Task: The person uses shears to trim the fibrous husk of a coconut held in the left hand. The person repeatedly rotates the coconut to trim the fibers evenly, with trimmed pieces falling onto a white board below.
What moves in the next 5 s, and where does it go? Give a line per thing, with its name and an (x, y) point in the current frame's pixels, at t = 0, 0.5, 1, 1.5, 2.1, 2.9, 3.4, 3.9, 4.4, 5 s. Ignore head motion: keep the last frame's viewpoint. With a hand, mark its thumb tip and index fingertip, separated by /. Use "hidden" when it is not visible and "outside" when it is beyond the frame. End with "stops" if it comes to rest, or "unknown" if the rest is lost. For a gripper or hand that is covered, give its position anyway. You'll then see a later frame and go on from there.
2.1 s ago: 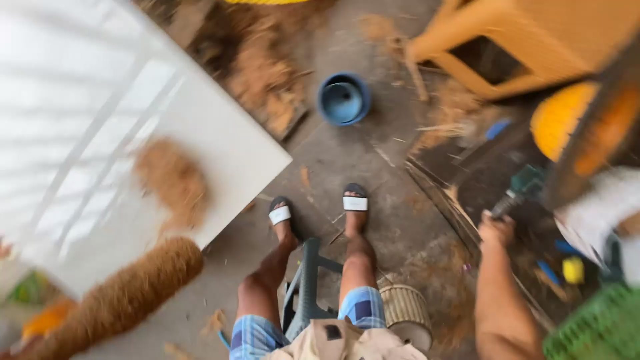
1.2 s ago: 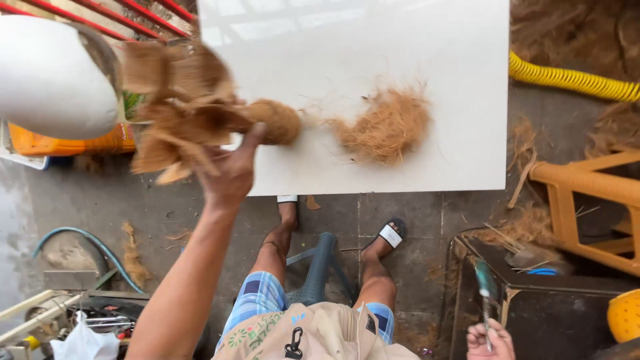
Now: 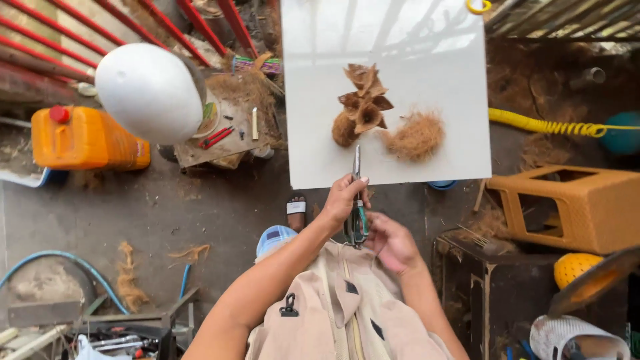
coconut-fiber vase with husk flowers: (360, 108) (360, 108) (363, 104) (362, 99) (356, 105) (375, 89) (361, 102) (358, 107) (332, 91) (339, 85)
green-handled shears: (357, 200) (397, 177) (379, 161) (381, 151) (392, 137) (391, 141) (388, 141) (386, 135) (413, 137) (404, 126)
loose clump of coconut fibers: (415, 137) (415, 137) (415, 137) (415, 137) (415, 137) (415, 137) (415, 137) (415, 137) (424, 128) (439, 118)
left hand: (368, 178)/(364, 191) (388, 163)/(380, 158) (360, 125)/(351, 114) (349, 120)/(347, 125) (342, 127)/(343, 126) (366, 109)/(369, 105) (346, 128)/(353, 119) (353, 129)/(355, 125) (337, 104)/(312, 98) (344, 98)/(327, 93)
right hand: (377, 219)/(365, 214) (399, 197)/(395, 197) (381, 167)/(382, 173) (384, 164)/(390, 166) (403, 149)/(403, 150) (402, 152)/(402, 152) (399, 153)/(400, 152) (397, 143)/(399, 146) (434, 148)/(437, 141) (410, 140)/(405, 145)

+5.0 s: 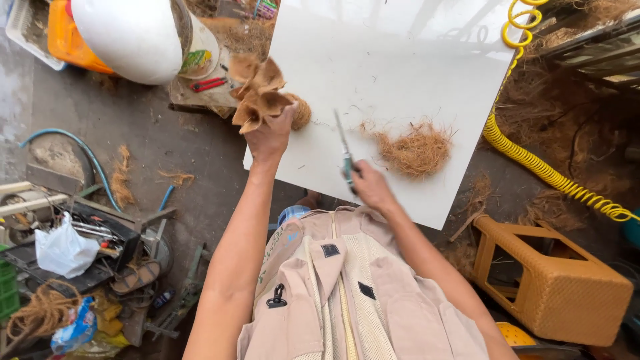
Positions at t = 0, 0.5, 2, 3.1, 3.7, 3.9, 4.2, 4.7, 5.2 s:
coconut-fiber vase with husk flowers: (268, 99) (267, 99) (273, 101) (276, 99) (270, 101) (273, 99) (247, 102) (261, 111) (252, 111)
green-handled shears: (346, 155) (312, 149) (293, 159) (318, 156) (295, 160) (316, 160) (372, 166) (293, 162) (292, 151)
left hand: (293, 105)/(269, 98) (292, 116)/(279, 111) (282, 119)/(272, 111) (286, 124)/(271, 109) (296, 125)/(266, 101) (291, 125)/(260, 102) (273, 117)/(233, 88) (261, 122)/(269, 117) (270, 127)/(248, 113)
right hand: (341, 173)/(344, 173) (308, 163)/(315, 165) (286, 173)/(293, 175) (313, 158)/(317, 167) (292, 173)/(296, 174) (310, 171)/(315, 173) (362, 174)/(364, 176) (292, 179)/(298, 178) (291, 168)/(300, 171)

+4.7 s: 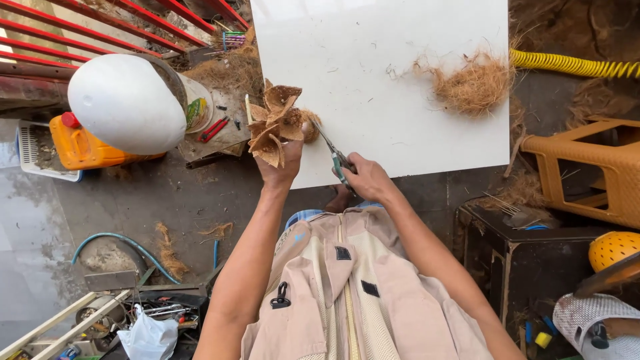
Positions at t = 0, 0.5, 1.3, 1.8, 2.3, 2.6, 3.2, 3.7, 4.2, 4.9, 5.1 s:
green-handled shears: (336, 156) (333, 144) (335, 152) (327, 165) (333, 155) (340, 160) (330, 164) (331, 158) (333, 158) (326, 161) (327, 161)
left hand: (284, 134)/(292, 124) (302, 129)/(275, 126) (290, 126)/(284, 125) (300, 132)/(280, 123) (299, 134)/(282, 125) (302, 128)/(287, 125) (300, 129)/(287, 131) (300, 128)/(289, 128) (295, 131)/(285, 129) (290, 139)/(287, 133) (291, 137)/(288, 130)
right hand: (343, 173)/(347, 170) (341, 160)/(348, 160) (345, 172)/(348, 168) (329, 179)/(335, 180) (337, 167)/(344, 171) (339, 175)/(344, 182) (328, 168)/(335, 179) (331, 166)/(337, 176) (330, 172)/(333, 182) (321, 174)/(326, 183) (325, 176)/(331, 182)

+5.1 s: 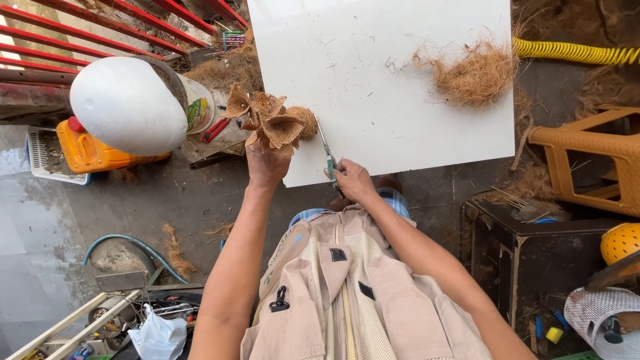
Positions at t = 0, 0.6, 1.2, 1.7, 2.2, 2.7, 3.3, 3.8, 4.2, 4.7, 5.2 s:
coconut-fiber vase with husk flowers: (272, 119) (273, 120) (274, 118) (276, 116) (273, 119) (249, 141) (260, 118) (276, 101) (275, 104) (279, 101) (282, 100)
green-handled shears: (329, 156) (336, 161) (335, 154) (323, 155) (332, 163) (327, 146) (327, 151) (340, 139) (330, 148) (340, 142) (341, 133)
left hand: (291, 132)/(287, 126) (290, 132)/(288, 126) (288, 132)/(282, 125) (303, 123)/(276, 113) (285, 127)/(296, 124) (272, 136)/(253, 128) (295, 122)/(266, 121) (294, 121)/(285, 115) (278, 121)/(290, 112) (294, 118)/(280, 110) (291, 116)/(279, 103)
right hand: (327, 172)/(334, 178) (334, 169)/(342, 179) (336, 166)/(338, 174) (326, 173)/(334, 169) (331, 168)/(337, 184) (329, 164)/(338, 161) (327, 165)/(333, 162) (338, 164)/(341, 156) (327, 161)/(337, 166) (340, 157)/(350, 160) (345, 147)/(356, 147)

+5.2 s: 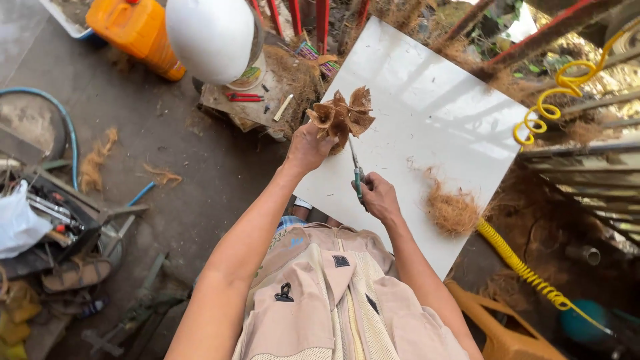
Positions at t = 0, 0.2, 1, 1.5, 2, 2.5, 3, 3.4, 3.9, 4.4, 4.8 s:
green-handled shears: (357, 172) (357, 172) (364, 171) (366, 185) (355, 175) (366, 176) (376, 186) (361, 171) (370, 174) (355, 178) (366, 169)
left hand: (336, 134)/(335, 119) (329, 129)/(339, 122) (324, 134)/(342, 129) (341, 134)/(345, 127) (347, 133)/(337, 126) (346, 130)/(335, 124) (341, 133)/(337, 123) (346, 134)/(340, 120) (345, 134)/(337, 121) (344, 142)/(341, 127) (341, 139)/(342, 134)
right hand: (353, 184)/(358, 190) (354, 183)/(357, 189) (360, 186)/(362, 191) (365, 197)/(366, 202) (360, 183)/(358, 191) (372, 188)/(372, 194) (381, 196)/(382, 202) (358, 183)/(363, 192) (367, 186)/(369, 192) (351, 187)/(351, 196) (362, 183)/(367, 190)

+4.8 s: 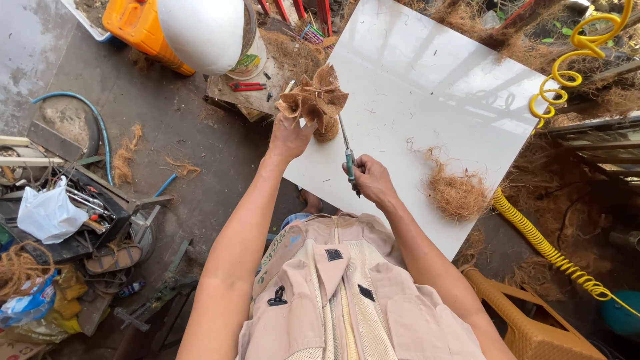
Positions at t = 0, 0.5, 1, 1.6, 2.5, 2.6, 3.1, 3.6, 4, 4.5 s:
coconut-fiber vase with husk flowers: (316, 103) (315, 105) (314, 106) (313, 106) (311, 105) (314, 105) (311, 107) (306, 110) stops
left hand: (318, 122)/(318, 118) (309, 120)/(319, 117) (323, 120)/(313, 118) (316, 120)/(311, 121) (330, 124)/(313, 114) (327, 126)/(310, 114) (323, 122)/(321, 111) (319, 129)/(302, 116) (314, 129)/(307, 116) (312, 129)/(307, 117)
right hand: (343, 167)/(350, 174) (349, 160)/(356, 171) (356, 159)/(361, 167) (355, 170)/(360, 175) (341, 172)/(346, 178) (343, 172)/(348, 177) (344, 168)/(350, 176) (352, 165)/(355, 171) stops

